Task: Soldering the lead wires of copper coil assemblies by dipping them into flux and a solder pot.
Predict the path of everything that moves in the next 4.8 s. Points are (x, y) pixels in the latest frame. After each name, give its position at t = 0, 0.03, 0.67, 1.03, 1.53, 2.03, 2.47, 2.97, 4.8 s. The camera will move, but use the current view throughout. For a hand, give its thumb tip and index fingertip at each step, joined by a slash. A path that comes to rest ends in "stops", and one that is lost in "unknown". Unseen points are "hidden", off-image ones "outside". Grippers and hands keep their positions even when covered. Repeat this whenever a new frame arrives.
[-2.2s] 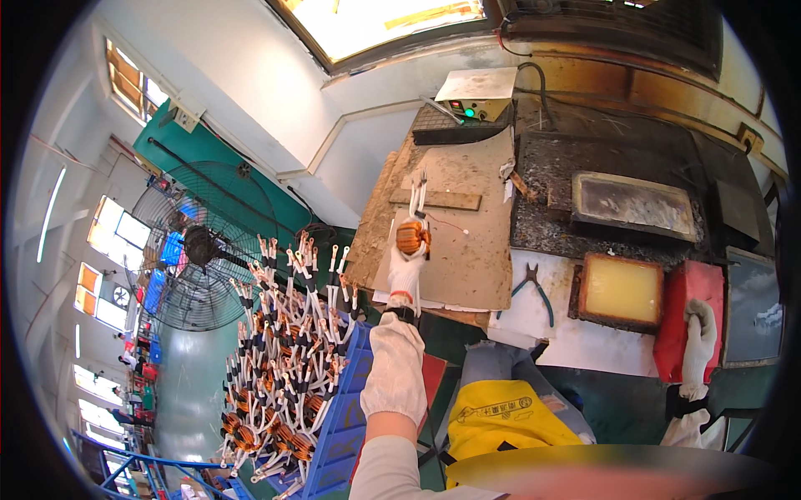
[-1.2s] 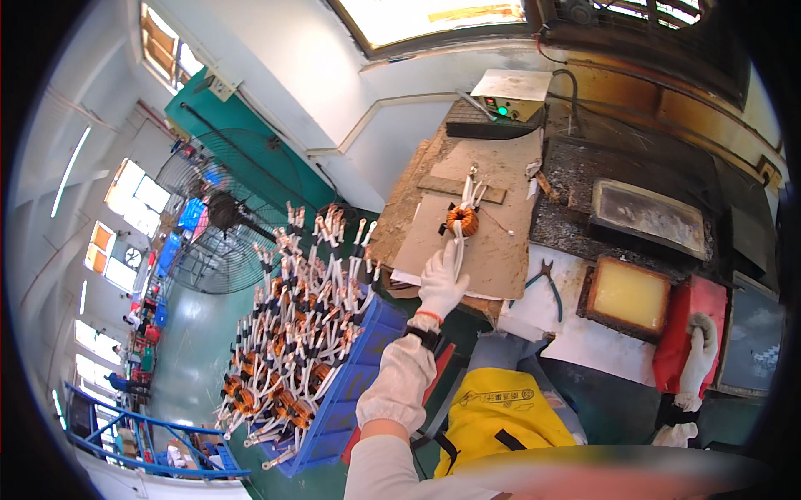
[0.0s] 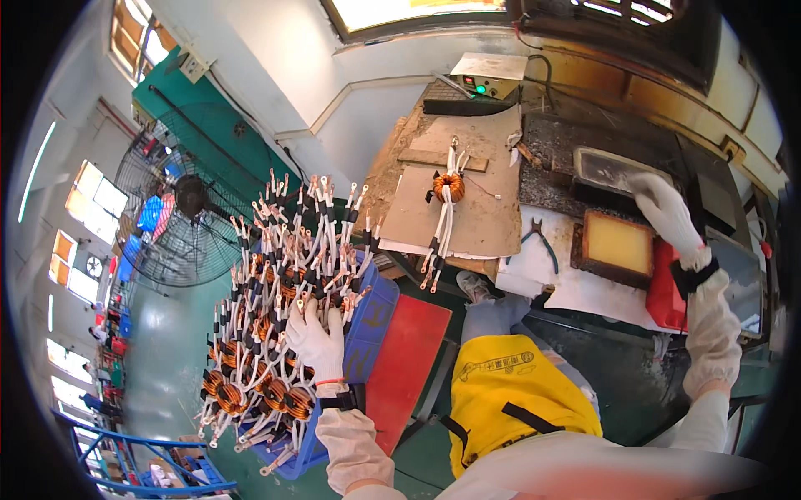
left hand: (330, 312)/(310, 302) (331, 312)/(311, 302) (331, 332)/(314, 317) (331, 337)/(314, 321) (336, 329)/(316, 315) (337, 308)/(316, 302) (336, 330)/(311, 317) (280, 385)/(259, 381) unknown
right hand: (643, 198)/(635, 184) (634, 186)/(625, 171) (486, 136)/(474, 133) (491, 136)/(483, 130) (494, 130)/(473, 110) (534, 282)/(515, 269) (486, 374)/(473, 371) (484, 378)/(472, 377) unknown

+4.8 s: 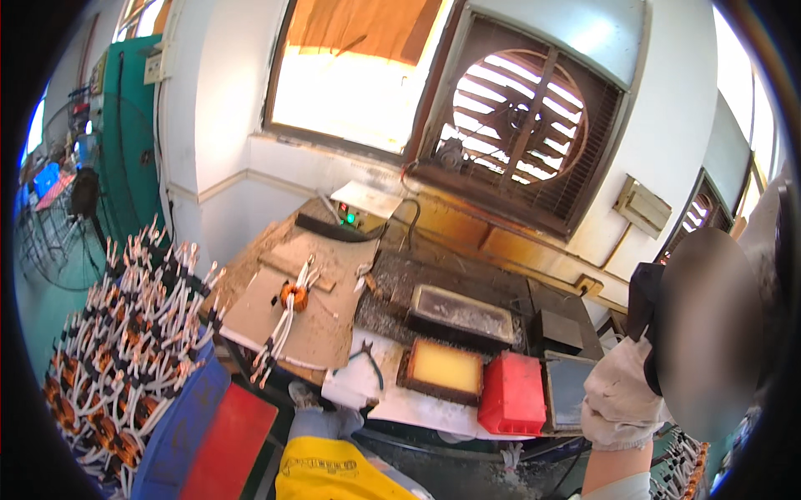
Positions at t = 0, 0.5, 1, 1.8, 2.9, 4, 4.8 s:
copper coil with white lead wires: hidden hidden hidden hidden (69, 410) (79, 425) (189, 483)
right hand: (612, 224)/(650, 116) (503, 384)/(521, 302) outside (340, 173)/(342, 188) (344, 480)/(341, 478) (319, 487)/(315, 483) outside/(264, 483)

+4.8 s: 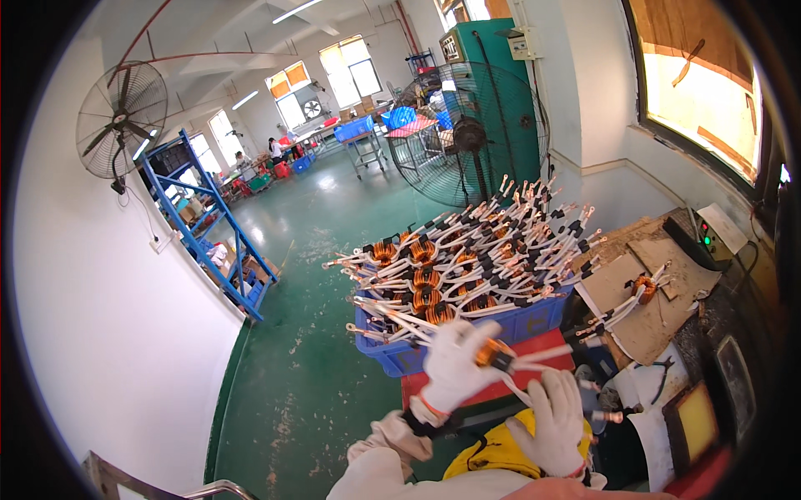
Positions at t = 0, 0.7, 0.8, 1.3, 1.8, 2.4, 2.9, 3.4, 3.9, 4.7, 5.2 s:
copper coil with white lead wires: (492, 355) (589, 424) (603, 423) (624, 423) (634, 415) (616, 427) (623, 425) (633, 429) (625, 420) (605, 445) (604, 445)
left hand: (504, 365)/(489, 328) (577, 443)/(591, 427) (588, 446)/(607, 431) (571, 369)/(576, 357) (585, 397)/(592, 389) (573, 424)/(584, 413) (579, 396)/(587, 394) (579, 377)/(575, 349) (573, 363)/(589, 348) (560, 426)/(568, 410) (550, 421)/(553, 415)
right hand: (523, 425)/(536, 393) (551, 447)/(575, 424) (561, 439)/(586, 420) (596, 447)/(613, 434) (591, 445)/(616, 429) (577, 458)/(596, 441) (586, 461)/(603, 442) (597, 457)/(621, 438) (577, 459)/(606, 439) (583, 473)/(600, 455) (591, 471)/(601, 459)

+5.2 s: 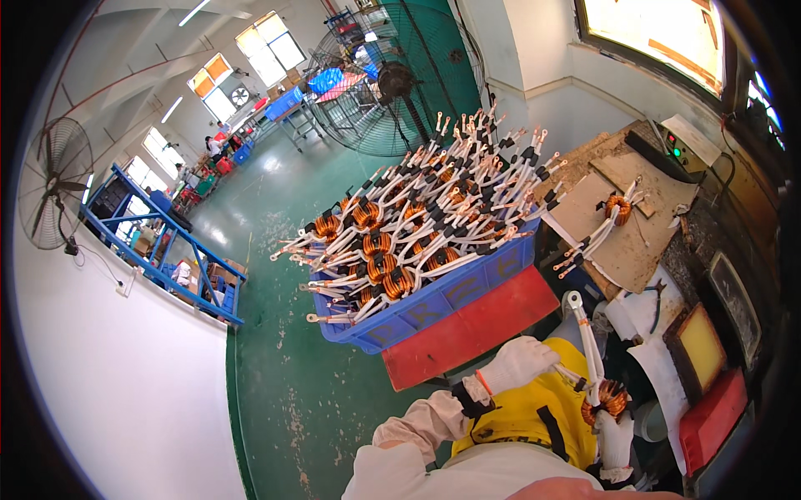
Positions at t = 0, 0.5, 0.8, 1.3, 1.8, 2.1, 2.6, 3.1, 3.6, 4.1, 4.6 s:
copper coil with white lead wires: (608, 399) (609, 400) (677, 413) (730, 414) (721, 416) (716, 427) (710, 424) (714, 418) stops
left hand: (547, 368)/(549, 363) (545, 363)/(553, 351) (547, 361)/(550, 343) (558, 366)/(562, 354) (699, 409)/(717, 391) (713, 406)/(722, 394) (707, 404)/(718, 391) (709, 400)/(725, 386) stops
right hand: (601, 413)/(609, 398) (601, 418)/(615, 393) (667, 428)/(684, 400) (718, 423)/(731, 412) (708, 424)/(723, 412) (706, 425)/(723, 419) (699, 424)/(719, 419) (703, 420)/(721, 416) stops

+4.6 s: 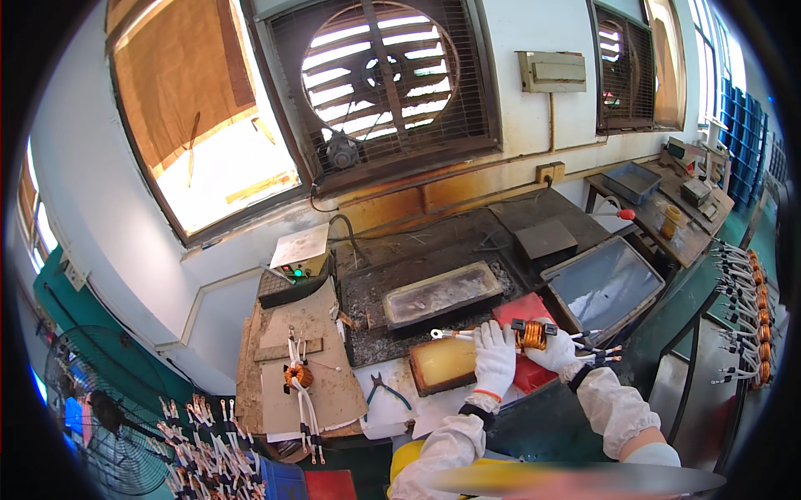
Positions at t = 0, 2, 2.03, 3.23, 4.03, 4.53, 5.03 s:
copper coil with white lead wires: (532, 335) (532, 327) (532, 328) (527, 328) (523, 312) (507, 296) (509, 295)
left hand: (506, 344)/(502, 325) (508, 341)/(497, 331) (508, 341)/(497, 331) (504, 340)/(497, 337) (392, 457)/(386, 444) outside outside
right hand: (525, 351)/(533, 323) (531, 341)/(533, 319) (531, 342)/(533, 319) (528, 343)/(531, 318) (522, 320)/(521, 313) (506, 303)/(510, 298) (503, 303)/(508, 295)

